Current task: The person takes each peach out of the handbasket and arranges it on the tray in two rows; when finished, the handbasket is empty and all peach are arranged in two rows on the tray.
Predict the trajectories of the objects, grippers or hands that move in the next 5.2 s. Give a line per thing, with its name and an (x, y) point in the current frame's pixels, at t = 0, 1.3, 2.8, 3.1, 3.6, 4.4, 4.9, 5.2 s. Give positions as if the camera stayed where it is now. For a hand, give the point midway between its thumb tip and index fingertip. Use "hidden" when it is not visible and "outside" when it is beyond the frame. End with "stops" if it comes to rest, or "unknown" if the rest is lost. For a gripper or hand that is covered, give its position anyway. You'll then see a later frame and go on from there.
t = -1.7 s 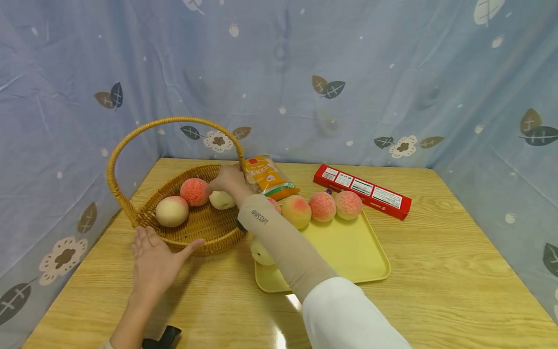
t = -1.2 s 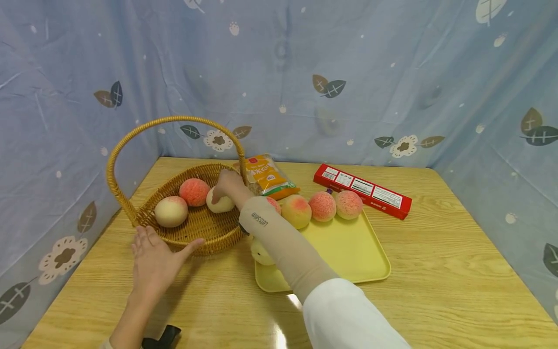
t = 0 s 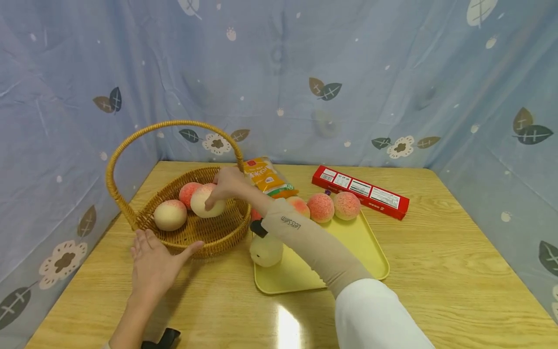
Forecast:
cream peach with pink blush: (207, 201) (299, 221) (302, 245) stops
right hand: (212, 202) (307, 222) (305, 243) (305, 244) (304, 240) (300, 192) (242, 177) (201, 171)

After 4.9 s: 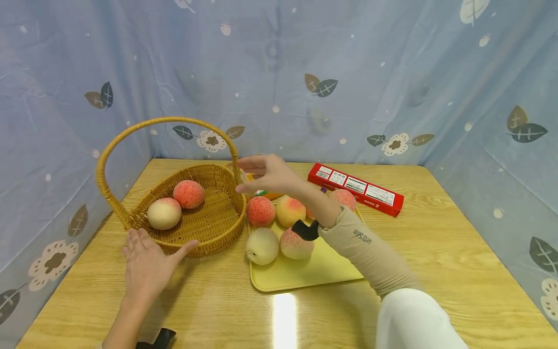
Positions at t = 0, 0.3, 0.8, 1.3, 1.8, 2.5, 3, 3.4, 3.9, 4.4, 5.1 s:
red-pink peach: (188, 194) (188, 194) (188, 194) (188, 194) (187, 194) (187, 193) (179, 178) (180, 185) (208, 199) (256, 202) (312, 214)
right hand: (238, 175) (195, 169) (187, 151) (188, 171) (185, 190) (192, 194) (182, 176) (186, 181) (217, 196) (264, 198) (320, 213)

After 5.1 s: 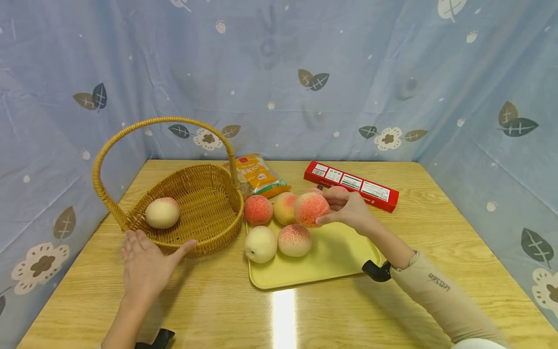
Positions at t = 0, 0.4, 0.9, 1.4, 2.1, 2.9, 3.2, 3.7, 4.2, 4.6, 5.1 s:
red-pink peach: (311, 209) (326, 221) (326, 230) (325, 232) stops
right hand: (319, 209) (333, 220) (332, 228) (329, 232) (324, 220) (267, 197) (226, 195) (175, 187) (167, 183) (163, 200) (166, 206)

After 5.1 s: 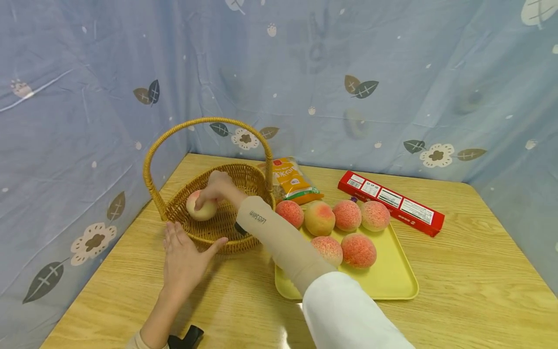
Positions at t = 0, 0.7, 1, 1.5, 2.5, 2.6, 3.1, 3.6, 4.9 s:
cream peach with pink blush: (201, 205) (210, 191) (218, 195) (248, 204) (307, 233) (312, 236) (355, 236) (395, 226) (392, 246)
right hand: (201, 202) (215, 189) (224, 193) (256, 202) (315, 231) (322, 234) (366, 236) (409, 231) (401, 249)

